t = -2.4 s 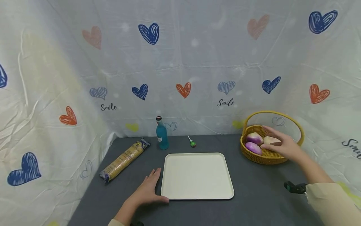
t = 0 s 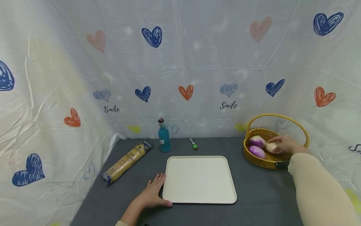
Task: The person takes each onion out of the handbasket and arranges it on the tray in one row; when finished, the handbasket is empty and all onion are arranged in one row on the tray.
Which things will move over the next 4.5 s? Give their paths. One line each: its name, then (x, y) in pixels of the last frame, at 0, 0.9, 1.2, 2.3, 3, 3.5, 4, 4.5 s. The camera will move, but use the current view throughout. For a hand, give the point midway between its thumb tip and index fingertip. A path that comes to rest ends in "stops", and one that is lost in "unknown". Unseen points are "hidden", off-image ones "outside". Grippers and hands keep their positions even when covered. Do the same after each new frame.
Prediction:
pale cream onion: (274, 148) (274, 144) (269, 141) (252, 141) (234, 147) (220, 151) (207, 156) (194, 160)
right hand: (270, 148) (270, 143) (265, 140) (251, 141) (233, 148) (219, 153) (205, 157) (192, 162)

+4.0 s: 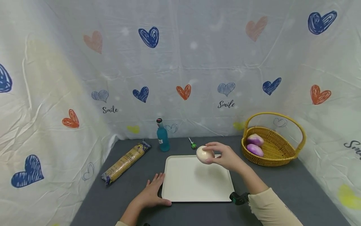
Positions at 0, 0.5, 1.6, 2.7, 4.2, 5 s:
pale cream onion: (205, 154) (192, 159) (179, 170) stops
right hand: (204, 156) (190, 161) (175, 169) (176, 165) (212, 147) (237, 140)

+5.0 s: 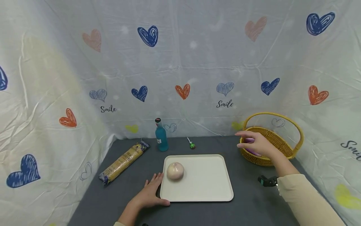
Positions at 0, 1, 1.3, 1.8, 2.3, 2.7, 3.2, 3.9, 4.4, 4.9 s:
cream and purple onion: (253, 140) (253, 140) (253, 140) (252, 139) (252, 138) (255, 134) (254, 133) (251, 135) (244, 139) (234, 141)
right hand: (236, 140) (250, 133) (251, 134) (248, 136) (250, 137) (252, 132) (251, 131) (249, 135) (243, 138) (234, 142)

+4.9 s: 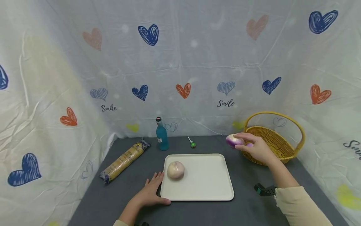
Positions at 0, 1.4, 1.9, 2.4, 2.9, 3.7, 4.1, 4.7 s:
cream and purple onion: (235, 141) (210, 162) (204, 165) (200, 168) (198, 169) stops
right hand: (235, 141) (208, 163) (202, 165) (197, 170) (195, 170) (193, 170) (198, 165) (216, 147)

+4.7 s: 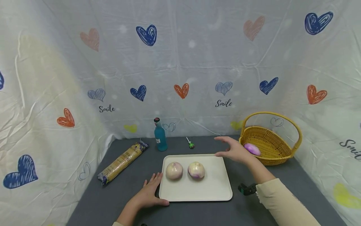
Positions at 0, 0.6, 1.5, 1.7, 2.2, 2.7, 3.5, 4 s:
purple onion: (252, 149) (252, 149) (252, 149) (252, 149) (252, 148) (253, 141) (241, 140) (232, 144)
right hand: (214, 147) (239, 135) (248, 144) (246, 146) (246, 146) (249, 137) (238, 138) (231, 143)

